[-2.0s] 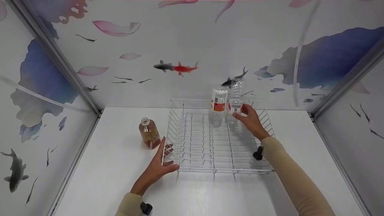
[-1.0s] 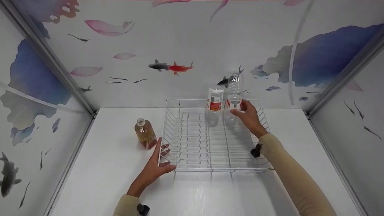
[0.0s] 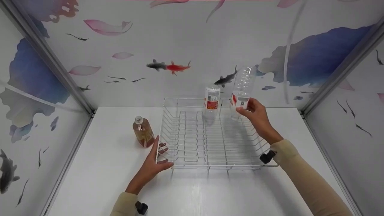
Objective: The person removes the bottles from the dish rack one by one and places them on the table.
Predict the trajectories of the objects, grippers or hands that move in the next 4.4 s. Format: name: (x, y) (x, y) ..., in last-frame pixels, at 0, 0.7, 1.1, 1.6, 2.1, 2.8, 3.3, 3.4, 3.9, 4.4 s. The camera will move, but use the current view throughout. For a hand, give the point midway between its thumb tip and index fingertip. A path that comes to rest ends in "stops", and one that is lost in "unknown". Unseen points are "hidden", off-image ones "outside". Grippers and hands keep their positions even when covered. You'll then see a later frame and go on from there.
clear ribbed plastic bottle with red and white label: (242, 93) (241, 94) (241, 98) (243, 103) (242, 108) (239, 114) (237, 116) (237, 117) (239, 121) (238, 125)
right hand: (242, 104) (242, 108) (243, 110) (246, 116) (246, 120) (245, 125) (245, 128) (245, 129) (249, 131) (248, 135)

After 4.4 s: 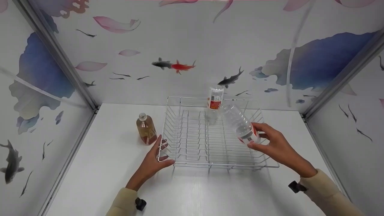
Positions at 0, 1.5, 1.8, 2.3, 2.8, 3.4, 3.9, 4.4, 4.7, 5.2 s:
clear ribbed plastic bottle with red and white label: (241, 125) (236, 134) (234, 136) (232, 138) (229, 140) (226, 143) (224, 144) (222, 146) (221, 147) (220, 149)
left hand: (172, 147) (173, 146) (174, 147) (177, 147) (180, 147) (186, 148) (190, 147) (193, 149) (195, 149) (198, 150)
right hand: (250, 135) (246, 141) (245, 143) (243, 144) (241, 145) (238, 146) (237, 148) (236, 149) (234, 150) (234, 151)

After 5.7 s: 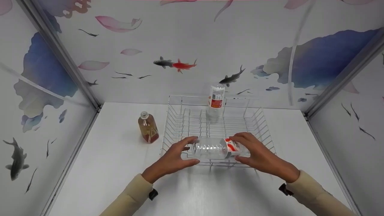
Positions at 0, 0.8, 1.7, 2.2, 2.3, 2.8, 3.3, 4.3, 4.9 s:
clear ribbed plastic bottle with red and white label: (220, 148) (218, 149) (216, 151) (215, 151) (215, 150) (214, 149) (214, 145) (198, 138) (187, 136)
left hand: (202, 149) (204, 151) (208, 153) (210, 154) (209, 154) (211, 152) (208, 149) (194, 146) (185, 144)
right hand: (234, 150) (234, 149) (231, 151) (230, 152) (230, 152) (228, 150) (232, 145) (244, 134) (245, 133)

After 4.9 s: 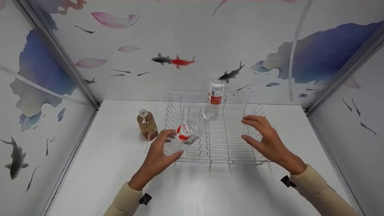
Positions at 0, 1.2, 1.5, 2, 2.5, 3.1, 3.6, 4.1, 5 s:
clear ribbed plastic bottle with red and white label: (186, 134) (169, 132) (163, 133) (150, 136) (141, 139) (137, 140) (135, 141) (135, 141) (130, 138)
left hand: (184, 142) (168, 143) (165, 144) (155, 145) (145, 149) (141, 150) (140, 150) (139, 149) (135, 144)

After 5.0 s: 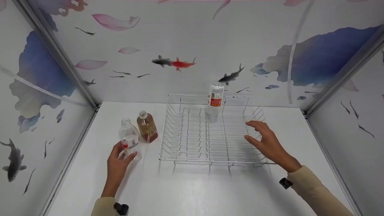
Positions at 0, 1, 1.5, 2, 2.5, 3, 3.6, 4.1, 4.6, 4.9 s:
left hand: (135, 146) (136, 145) (136, 146) (133, 151) (136, 158) (145, 160) (157, 158) (163, 153) (168, 150) (170, 148)
right hand: (248, 131) (245, 129) (244, 129) (245, 128) (245, 127) (246, 127) (244, 126) (241, 125) (239, 122) (239, 120)

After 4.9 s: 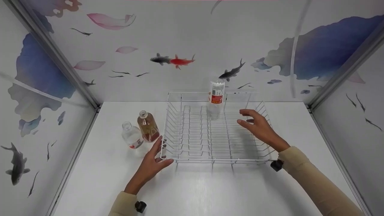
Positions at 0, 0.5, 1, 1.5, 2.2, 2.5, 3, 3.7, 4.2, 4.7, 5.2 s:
right hand: (241, 116) (240, 115) (238, 113) (237, 110) (235, 107) (232, 109) (226, 108) (224, 106) (221, 104) stops

